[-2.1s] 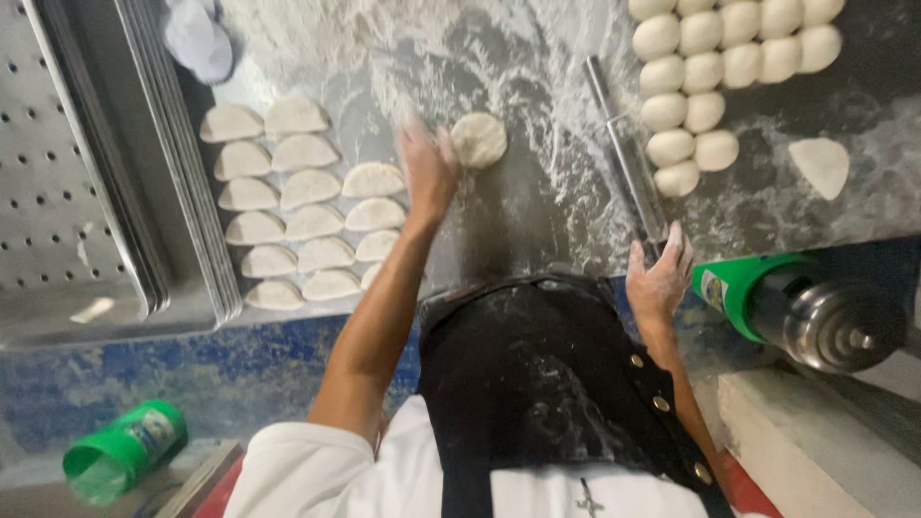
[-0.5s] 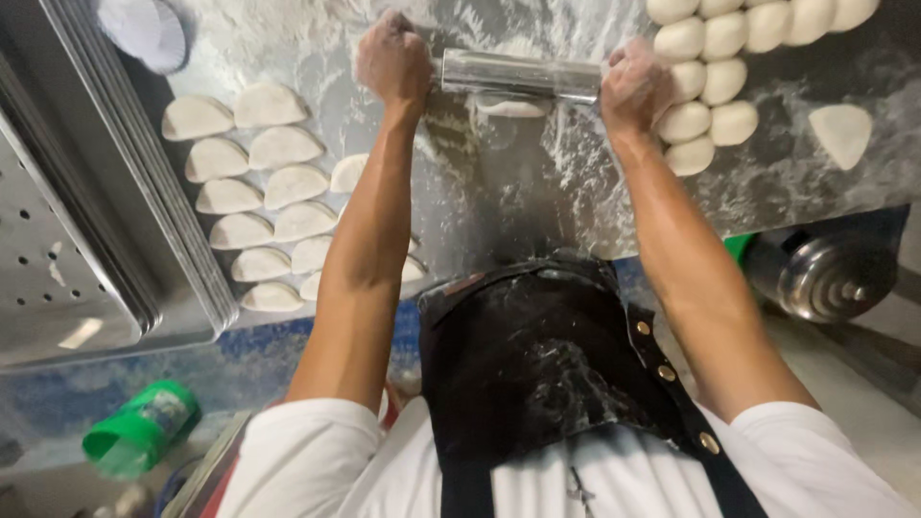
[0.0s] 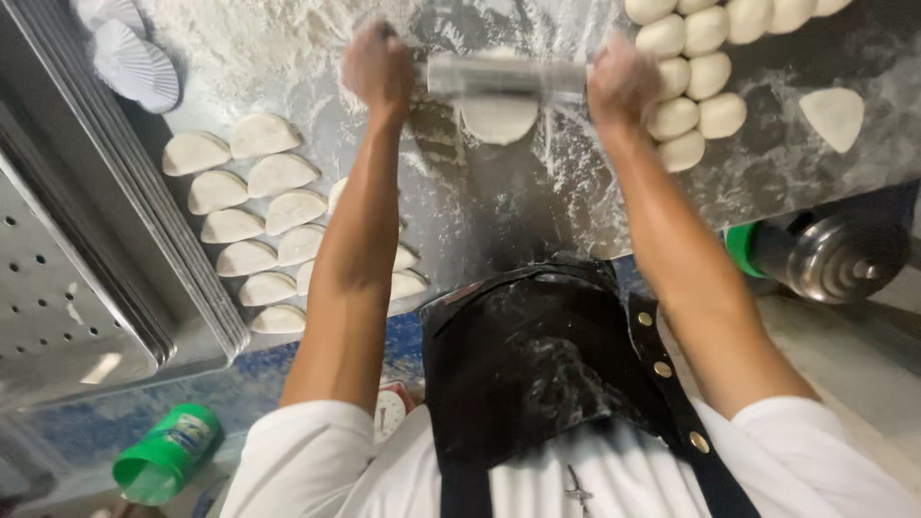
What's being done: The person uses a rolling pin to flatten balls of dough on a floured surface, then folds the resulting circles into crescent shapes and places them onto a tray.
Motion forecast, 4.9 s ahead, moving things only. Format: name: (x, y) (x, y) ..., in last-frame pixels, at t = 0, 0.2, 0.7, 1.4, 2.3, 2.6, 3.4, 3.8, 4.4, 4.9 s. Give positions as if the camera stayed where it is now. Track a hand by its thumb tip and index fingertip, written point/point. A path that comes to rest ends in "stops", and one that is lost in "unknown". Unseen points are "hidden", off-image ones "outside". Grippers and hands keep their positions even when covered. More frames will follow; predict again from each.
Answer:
steel rolling pin: (507, 78) (497, 83) (576, 166) (502, 165) (501, 137) (500, 156) (513, 87) (511, 138) (638, 110) (646, 123)
piece of dough: (499, 104) (499, 104) (499, 104) (499, 104) (499, 104) (499, 104) (499, 104) (499, 104) (519, 117) (524, 133)
left hand: (388, 41)/(391, 39) (381, 54)/(385, 48) (427, 131)/(435, 109) (376, 123)/(385, 115) (388, 105)/(393, 107) (388, 122)/(392, 122) (401, 37)/(409, 36) (401, 93)/(400, 90) (501, 86)/(524, 35) (504, 98)/(513, 88)
right hand: (592, 54)/(584, 61) (599, 58)/(594, 64) (659, 197)/(647, 192) (592, 150)/(583, 158) (599, 106)/(592, 107) (601, 126)/(588, 135) (609, 72)/(598, 74) (595, 111)/(582, 113) (696, 174)/(684, 171) (560, 113)/(577, 72)

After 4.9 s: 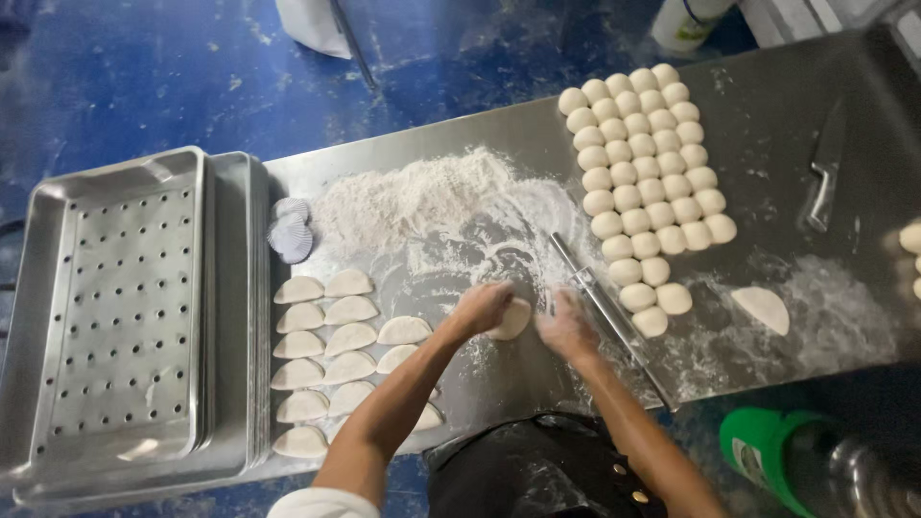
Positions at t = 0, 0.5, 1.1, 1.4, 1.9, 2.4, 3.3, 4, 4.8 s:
piece of dough: (508, 317) (516, 325) (502, 329) (502, 329) (494, 325) (495, 325) (496, 327) (568, 349) (707, 340)
left hand: (502, 302)/(509, 296) (498, 326)/(506, 314) (466, 330)/(464, 315) (482, 372)/(495, 352) (483, 323)/(485, 323) (484, 328)/(477, 327) (486, 331)/(481, 325) (527, 330)/(525, 327) (583, 398)/(588, 374)
right hand: (542, 314)/(551, 289) (522, 318)/(523, 302) (497, 374)/(502, 366) (540, 374)/(540, 365) (512, 335)/(513, 330) (510, 324)/(515, 322) (504, 329)/(501, 320) (547, 345)/(546, 344) (701, 335)/(702, 331)

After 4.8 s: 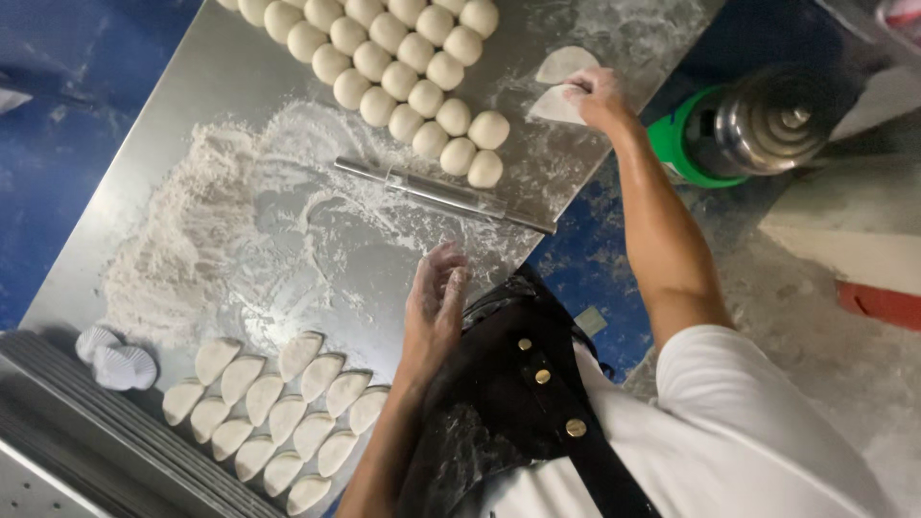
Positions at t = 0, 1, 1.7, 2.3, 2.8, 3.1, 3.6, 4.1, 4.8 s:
steel rolling pin: (446, 196) (446, 196) (446, 196) (425, 194) (449, 185) (461, 175) (462, 180) (452, 187) (431, 152)
piece of dough: (558, 105) (574, 94) stops
piece of dough: (489, 129) (520, 86) (286, 279) (308, 261) (316, 272) (316, 272) (316, 272) (316, 272) (315, 232)
left hand: (461, 274)/(455, 244) (415, 285)/(416, 273) (377, 338)/(379, 327) (332, 223)/(292, 203) (389, 278)/(347, 276) (468, 228)/(442, 191) (340, 175)/(295, 177) (346, 153)/(315, 124) (308, 234)/(304, 224)
right hand: (567, 90)/(566, 83) (532, 70)/(542, 47) (294, 264)/(294, 243) (454, 223)/(448, 210) (486, 223)/(488, 176) (481, 216)/(497, 174) (483, 225)/(501, 181) (477, 230)/(492, 184) (453, 197)/(467, 150)

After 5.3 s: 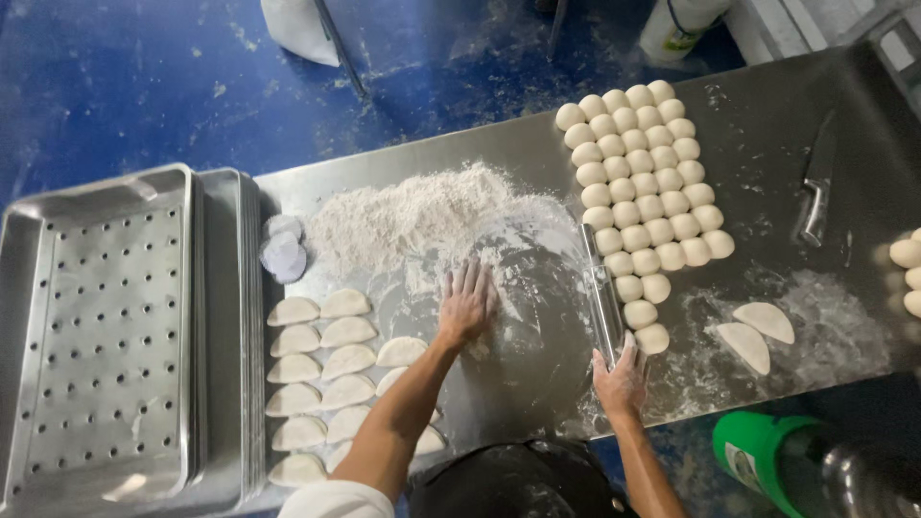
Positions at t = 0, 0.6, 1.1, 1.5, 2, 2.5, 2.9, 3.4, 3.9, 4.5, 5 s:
steel rolling pin: (606, 311) (594, 316) (539, 326) (500, 349) (496, 326) (495, 304) (490, 319) (559, 335) (569, 328) (596, 329) (596, 329)
piece of dough: (472, 299) (489, 339) (481, 321) stops
folded dough crescent: (401, 351) (401, 351) (401, 351) (401, 351) (401, 351) (401, 351) (401, 351) (401, 351) (416, 360) (586, 368) (687, 366)
left hand: (492, 286)/(481, 257) (481, 335)/(474, 309) (451, 323)/(434, 299) (428, 348)/(428, 349) (425, 312)/(424, 315) (423, 292)/(433, 296) (420, 312)/(425, 311) (386, 327)/(389, 317) (408, 365)/(408, 357) (565, 368)/(562, 356) (546, 340)/(552, 330)
right hand: (593, 353)/(630, 330) (619, 385)/(640, 379) (602, 353)/(597, 347) (572, 339)/(566, 340) (574, 314)/(565, 319) (571, 293)/(562, 301) (564, 310)/(556, 316) (623, 387)/(612, 393) (606, 369)/(600, 356) (589, 375)/(591, 367) (709, 371)/(715, 373)

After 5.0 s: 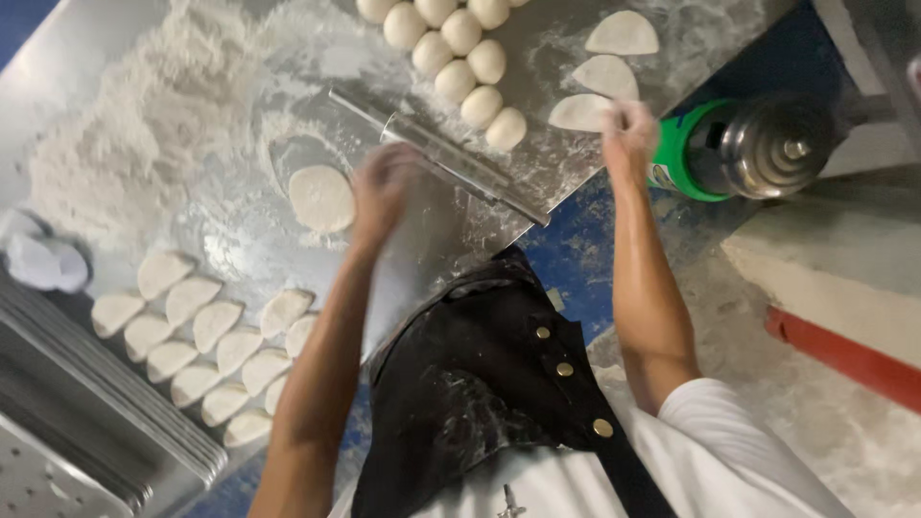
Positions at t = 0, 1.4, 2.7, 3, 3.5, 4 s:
steel rolling pin: (439, 155) (391, 170) (246, 166) (286, 232) (450, 159) (393, 173)
piece of dough: (321, 199) (298, 203) (289, 186) (289, 186) (308, 193) (308, 188)
left hand: (409, 168)/(411, 151) (334, 256)/(323, 214) (205, 201)/(211, 200) (227, 252)/(233, 244) (287, 185)/(279, 161) (301, 210)/(293, 193)
right hand: (608, 107)/(615, 105) (496, 182)/(495, 173) (392, 111)/(389, 124) (418, 163)/(415, 177) (544, 185)/(543, 185) (331, 196)/(321, 178)

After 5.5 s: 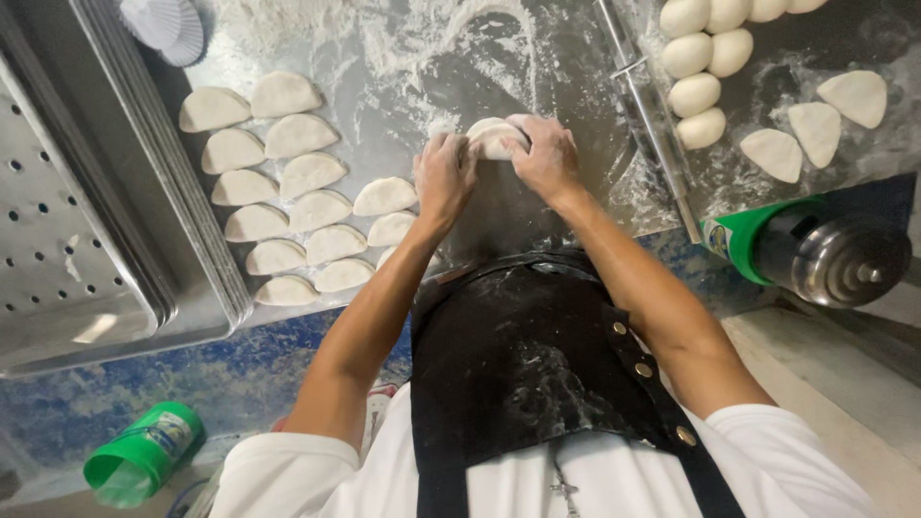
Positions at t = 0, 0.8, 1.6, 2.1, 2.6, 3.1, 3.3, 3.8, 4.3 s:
steel rolling pin: (652, 127) (652, 127) (652, 127) (652, 127) (652, 127) (651, 127) (635, 122) (519, 185) (524, 168)
piece of dough: (495, 140) (498, 137) (504, 145) (498, 151) (489, 155) (510, 155) stops
left hand: (477, 148)/(469, 145) (474, 128)/(470, 126) (484, 154)/(486, 142) (476, 191)/(484, 162) (474, 187)/(488, 160) (513, 172)/(505, 127) (501, 183)/(502, 145) (406, 147)/(415, 144) (427, 123)/(425, 122)
right hand: (506, 141)/(511, 124) (516, 146)/(521, 131) (517, 149)/(522, 147) (527, 177)/(528, 157) (530, 186)/(535, 148) (673, 200)/(695, 186) (683, 193)/(686, 181) (600, 185)/(590, 183) (611, 165)/(598, 166)

